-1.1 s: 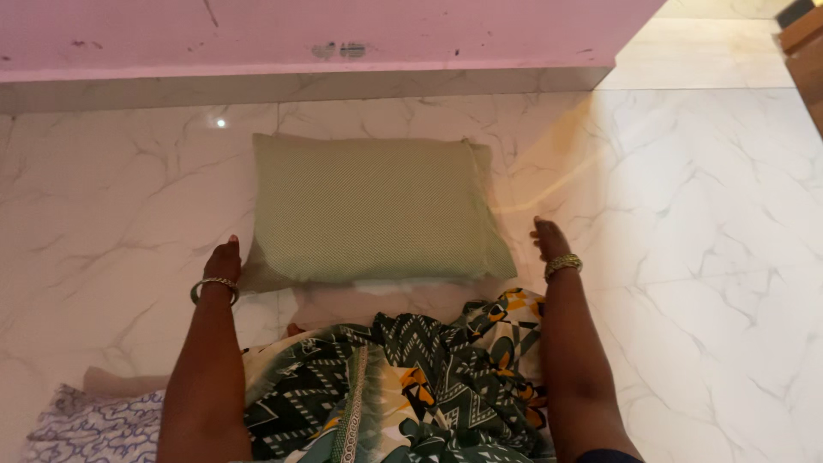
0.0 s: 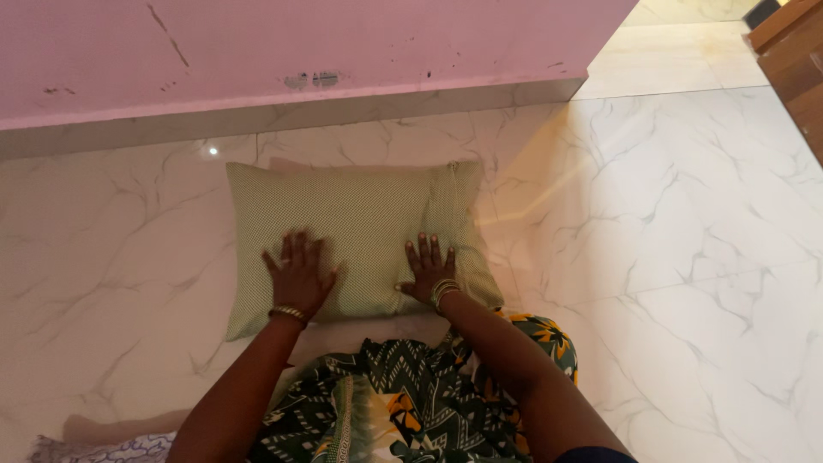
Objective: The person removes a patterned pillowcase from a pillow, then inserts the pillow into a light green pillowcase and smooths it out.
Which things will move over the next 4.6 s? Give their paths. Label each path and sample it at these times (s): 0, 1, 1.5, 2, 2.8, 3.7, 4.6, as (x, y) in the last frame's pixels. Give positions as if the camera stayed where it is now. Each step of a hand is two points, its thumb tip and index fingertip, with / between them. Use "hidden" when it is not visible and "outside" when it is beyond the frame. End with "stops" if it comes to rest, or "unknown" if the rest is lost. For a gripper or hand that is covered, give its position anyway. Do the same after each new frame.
left hand: (341, 270)/(321, 237) (391, 233)/(377, 200) (331, 210)/(309, 185) (331, 211)/(311, 187) (361, 289)/(339, 245) (352, 300)/(330, 247) (362, 277)/(358, 251)
right hand: (396, 287)/(409, 243) (395, 208)/(407, 182) (395, 203)/(408, 180) (365, 216)/(375, 185) (366, 229)/(374, 197) (385, 298)/(383, 250) (494, 242)/(487, 235)

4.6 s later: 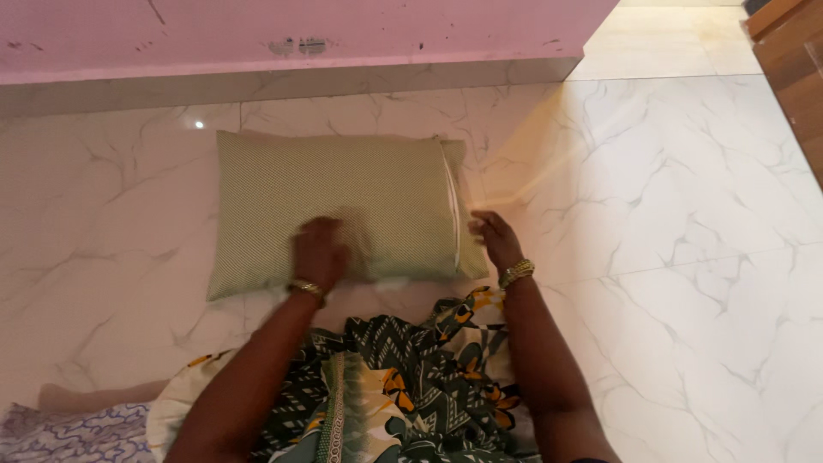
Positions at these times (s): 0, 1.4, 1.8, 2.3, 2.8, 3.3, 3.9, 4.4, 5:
left hand: (342, 252)/(339, 226) (440, 232)/(435, 225) (447, 240)/(443, 232) (444, 256)/(439, 257) (441, 257)/(437, 251) (439, 253)/(435, 247) (338, 231)/(343, 221) (227, 268)/(215, 260) (258, 269)/(214, 258)
right hand: (476, 222)/(470, 215) (442, 227)/(443, 231) (440, 243)/(441, 250) (465, 184)/(458, 182) (455, 172)/(450, 171) (469, 165)/(466, 158) (485, 206)/(482, 209) (482, 240)/(485, 231) (400, 279)/(391, 224)

